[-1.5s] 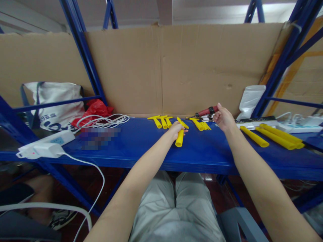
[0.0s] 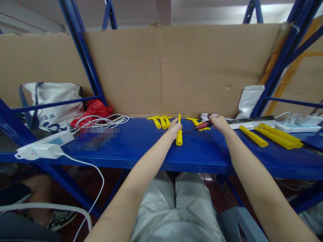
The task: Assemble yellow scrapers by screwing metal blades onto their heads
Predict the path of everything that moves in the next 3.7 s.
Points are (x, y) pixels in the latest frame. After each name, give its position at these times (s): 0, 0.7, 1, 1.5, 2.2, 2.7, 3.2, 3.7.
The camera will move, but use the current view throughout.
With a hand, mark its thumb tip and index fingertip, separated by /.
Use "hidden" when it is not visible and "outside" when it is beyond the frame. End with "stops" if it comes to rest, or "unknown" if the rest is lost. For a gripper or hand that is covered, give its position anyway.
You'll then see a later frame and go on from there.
red and black screwdriver: (202, 126) (204, 134) stops
left hand: (182, 128)/(178, 118) (184, 130)/(183, 120) (183, 128)/(182, 122) (183, 127)/(182, 123) stops
right hand: (209, 118)/(211, 122) (207, 127)/(212, 127) (212, 131)/(213, 132) (217, 122)/(217, 120) (210, 118)/(209, 112) (212, 120)/(211, 116) (210, 118)/(214, 116) (209, 120)/(214, 112)

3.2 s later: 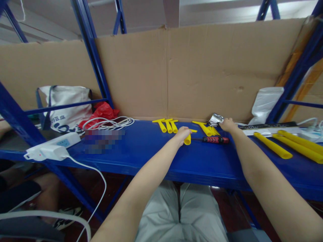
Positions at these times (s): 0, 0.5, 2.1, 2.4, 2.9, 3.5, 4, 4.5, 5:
yellow T-shaped scraper: (188, 137) (188, 137) (177, 126) (175, 124) (175, 122) (192, 129) (197, 134) (204, 135) (206, 136)
black and white cardboard sleeve: (217, 119) (216, 121) (205, 113) (202, 117) (196, 121) (191, 124) (193, 121) (196, 117) (194, 119)
left hand: (192, 133)/(190, 127) (192, 133)/(191, 127) (177, 120)/(179, 121) (172, 118)/(175, 118) (175, 119)/(176, 118) (185, 120)/(187, 117) (189, 122)/(191, 120) (186, 116)/(190, 119) (190, 120)/(189, 122)
right hand: (219, 123)/(223, 120) (218, 124)/(224, 115) (207, 118)/(212, 116) (206, 120)/(207, 119) (200, 123)/(203, 123) (195, 123)/(203, 124) (196, 121)/(204, 122) (200, 118)/(207, 121) (200, 119)/(206, 118)

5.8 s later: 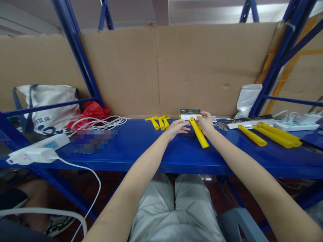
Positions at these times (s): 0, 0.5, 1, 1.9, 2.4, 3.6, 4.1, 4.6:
yellow T-shaped scraper: (197, 130) (191, 135) (185, 135) (196, 135) (197, 133) (268, 132) (266, 132) (263, 132)
black and white cardboard sleeve: (190, 114) (186, 117) (185, 118) (182, 118) (188, 113) (247, 121) stops
left hand: (189, 122)/(188, 123) (190, 125)/(186, 121) (188, 126)/(187, 118) (184, 130)/(186, 118) (183, 128)/(180, 111) (184, 129)/(180, 115) (185, 129)/(181, 116) (184, 129)/(183, 119)
right hand: (197, 117)/(201, 113) (192, 119)/(196, 115) (192, 119)/(193, 115) (187, 127)/(186, 124) (191, 126)/(185, 120) (250, 129)/(247, 127) unknown

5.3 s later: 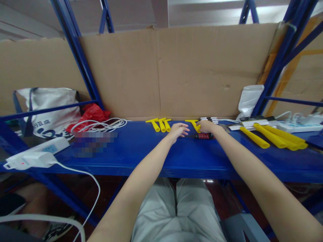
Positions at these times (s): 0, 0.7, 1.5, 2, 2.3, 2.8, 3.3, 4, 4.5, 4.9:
yellow T-shaped scraper: (194, 125) (187, 127) (191, 121) (190, 128) (188, 125) (184, 128) stops
left hand: (185, 129)/(189, 127) (183, 125)/(187, 124) (188, 126)/(187, 118) (190, 129)/(191, 124) (186, 131)/(187, 129) (184, 129)/(183, 128) (184, 129)/(182, 128) (186, 131)/(184, 129) stops
right hand: (202, 129)/(196, 125) (188, 126)/(185, 125) (204, 116)/(202, 115) (202, 117)/(200, 117) (198, 120)/(197, 120) (192, 125)/(190, 124) (191, 126)/(190, 127) (226, 128)/(231, 127) (226, 129)/(233, 128) (225, 128)/(230, 128)

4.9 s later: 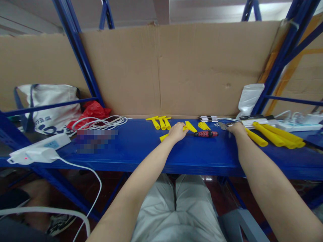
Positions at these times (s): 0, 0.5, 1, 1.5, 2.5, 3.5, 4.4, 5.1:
thin metal blade: hidden (225, 126) (224, 125) (215, 114) (188, 121) (189, 122) (191, 123) (194, 127)
left hand: (187, 129)/(185, 128) (188, 130)/(186, 128) (188, 130)/(186, 128) (188, 130)/(186, 128) (187, 129)/(187, 123) (186, 127)/(187, 121) (188, 128)/(193, 123) (190, 131)/(194, 127)
right hand: (224, 127)/(229, 126) (225, 127)/(233, 126) (223, 127)/(229, 126) (217, 119)/(218, 121) (194, 127)/(195, 127) (193, 126)/(195, 130) (194, 124)/(196, 128) (208, 128)/(209, 129)

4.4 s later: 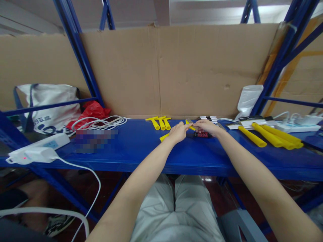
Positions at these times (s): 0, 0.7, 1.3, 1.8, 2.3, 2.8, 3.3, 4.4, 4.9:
small yellow clamp plate: hidden (204, 126) (207, 126) (214, 123) (209, 118) (194, 125) stops
right hand: (193, 124)/(195, 128) (207, 128)/(209, 130) (211, 129)/(211, 130) (217, 117)/(217, 118) (210, 118)/(210, 116) (191, 124)/(198, 125) (191, 123)/(197, 126) (209, 121)/(208, 120) (219, 130)/(215, 126)

